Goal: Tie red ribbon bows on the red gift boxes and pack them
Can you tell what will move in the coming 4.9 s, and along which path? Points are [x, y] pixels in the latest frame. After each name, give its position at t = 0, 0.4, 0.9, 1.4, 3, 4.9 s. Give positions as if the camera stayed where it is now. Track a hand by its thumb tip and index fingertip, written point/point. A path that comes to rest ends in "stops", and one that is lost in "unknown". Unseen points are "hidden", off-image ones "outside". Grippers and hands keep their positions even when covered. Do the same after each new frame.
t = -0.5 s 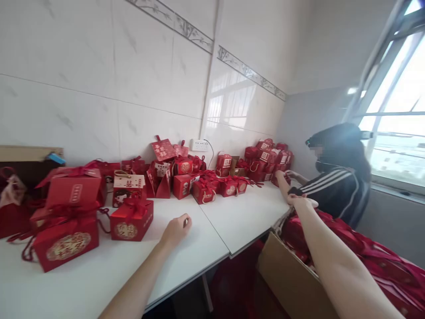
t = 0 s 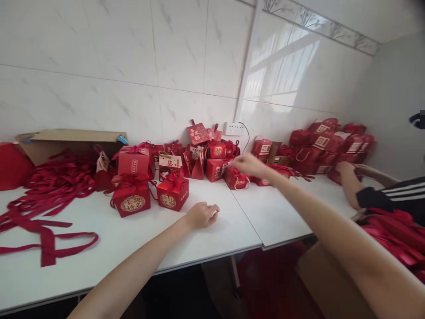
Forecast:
red gift box with gold emblem and ribbon bow: [173, 192] [173, 193] [188, 179] [187, 187] [187, 200] [186, 195]
left hand: [215, 211]/[216, 213] [194, 203]/[198, 203] [195, 204]/[200, 202] [169, 180]/[169, 175] [14, 238]/[58, 227] [176, 183]/[177, 183]
right hand: [231, 159]/[239, 164] [180, 199]/[186, 176] [190, 194]/[201, 171] [198, 201]/[197, 173] [192, 200]/[193, 181] unknown

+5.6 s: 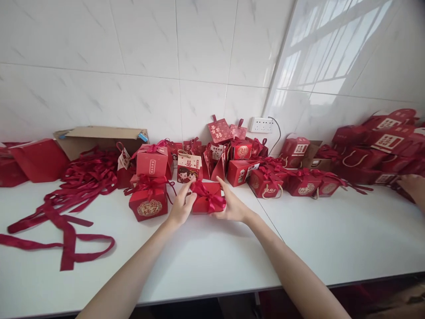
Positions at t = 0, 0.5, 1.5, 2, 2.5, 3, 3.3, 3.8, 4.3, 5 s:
red gift box with gold emblem and ribbon bow: [207, 198] [209, 194] [213, 191] [212, 193] [211, 195] [211, 193] [209, 195] [212, 199] [212, 201] [211, 209]
left hand: [196, 192]/[197, 180] [194, 192]/[192, 196] [209, 203]/[211, 206] [200, 192]/[197, 180] [201, 196]/[199, 198] [200, 191]/[196, 193] [199, 188]/[195, 194] [199, 192]/[198, 194] [199, 192]/[199, 195] [196, 191]/[196, 193]
right hand: [212, 215]/[217, 175] [210, 211]/[221, 173] [215, 194]/[220, 174] [208, 208]/[220, 176] [208, 208]/[222, 175] [210, 205]/[222, 175] [218, 192]/[224, 189] [224, 186]/[227, 197] [224, 186]/[223, 194] [224, 188]/[219, 189]

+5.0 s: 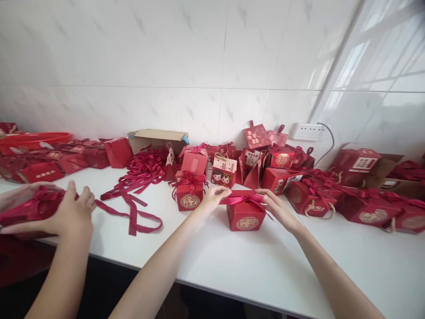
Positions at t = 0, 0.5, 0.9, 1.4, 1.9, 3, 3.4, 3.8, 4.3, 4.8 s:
left hand: [232, 191]/[231, 193] [232, 187]/[232, 191] [197, 178]/[197, 172] [208, 181]/[207, 178] [230, 188]/[228, 186] [232, 187]/[227, 187] [230, 188]/[229, 187] [230, 189]/[228, 189] [229, 190]/[227, 187] [229, 189]/[225, 186]
right hand: [261, 193]/[254, 193] [257, 211]/[249, 187] [249, 219]/[250, 185] [244, 218]/[246, 186] [244, 221]/[245, 187] stops

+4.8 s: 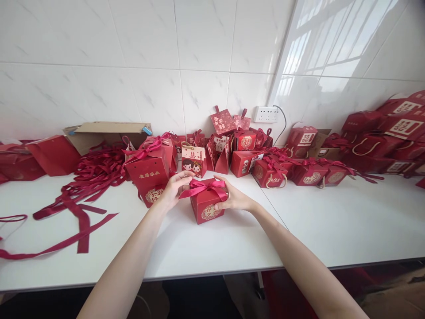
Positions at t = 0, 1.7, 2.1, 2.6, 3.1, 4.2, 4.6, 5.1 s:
red gift box with gold emblem and ribbon bow: [208, 200] [208, 205] [210, 202] [210, 205] [213, 220] [219, 240] stops
left hand: [194, 179]/[192, 177] [212, 192]/[210, 194] [210, 189]/[207, 192] [210, 196]/[207, 196] [212, 215]/[208, 212] [221, 228]/[214, 230] [222, 226]/[214, 230] [213, 213]/[211, 210]

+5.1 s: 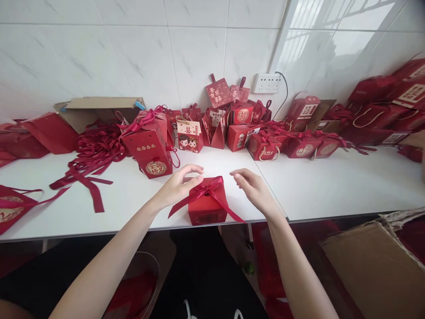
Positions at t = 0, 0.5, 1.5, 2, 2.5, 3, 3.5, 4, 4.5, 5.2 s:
red gift box with gold emblem and ribbon bow: [207, 201] [207, 201] [212, 202] [211, 198] [213, 199] [215, 201] [217, 204] stops
left hand: [203, 178]/[203, 177] [196, 178]/[189, 189] [194, 185]/[189, 185] [195, 186]/[195, 187] [212, 193]/[212, 196] [213, 192]/[212, 196] [214, 192]/[212, 198] [214, 192]/[213, 197] [199, 181]/[192, 195] [199, 187]/[192, 203]
right hand: [235, 176]/[232, 181] [218, 177]/[225, 188] [241, 175]/[240, 184] [198, 212]/[193, 207] [207, 217]/[198, 218] [199, 233]/[197, 236] [237, 194]/[244, 209] [254, 201]/[253, 217] [222, 179]/[231, 193] [228, 183]/[235, 197]

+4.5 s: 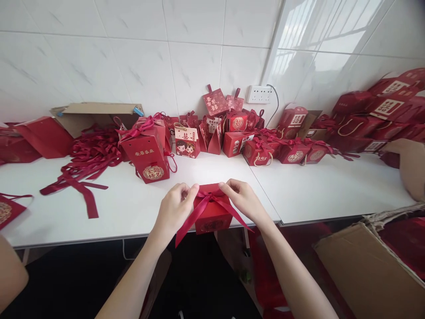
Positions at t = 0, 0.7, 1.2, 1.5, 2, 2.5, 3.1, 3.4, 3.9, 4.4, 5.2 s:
red gift box with gold emblem and ribbon bow: [212, 208] [213, 207] [214, 208] [213, 208] [214, 203] [250, 205] [287, 217] [386, 222] [386, 244] [359, 239] [413, 268]
left hand: [197, 184]/[190, 198] [196, 191]/[189, 206] [193, 190]/[187, 204] [196, 188]/[196, 201] [199, 192]/[194, 198] [257, 248]/[266, 275] [242, 192]/[244, 187] [268, 222]/[276, 209] [258, 216]/[278, 212] [328, 211]/[312, 210] [410, 313]/outside
right hand: [219, 182]/[227, 196] [224, 187]/[231, 200] [228, 187]/[236, 201] [239, 190]/[235, 193] [219, 223]/[234, 176] [246, 224]/[300, 190] [282, 235]/[344, 194] outside/[390, 217] outside/[414, 227] [342, 260]/outside [386, 283]/outside

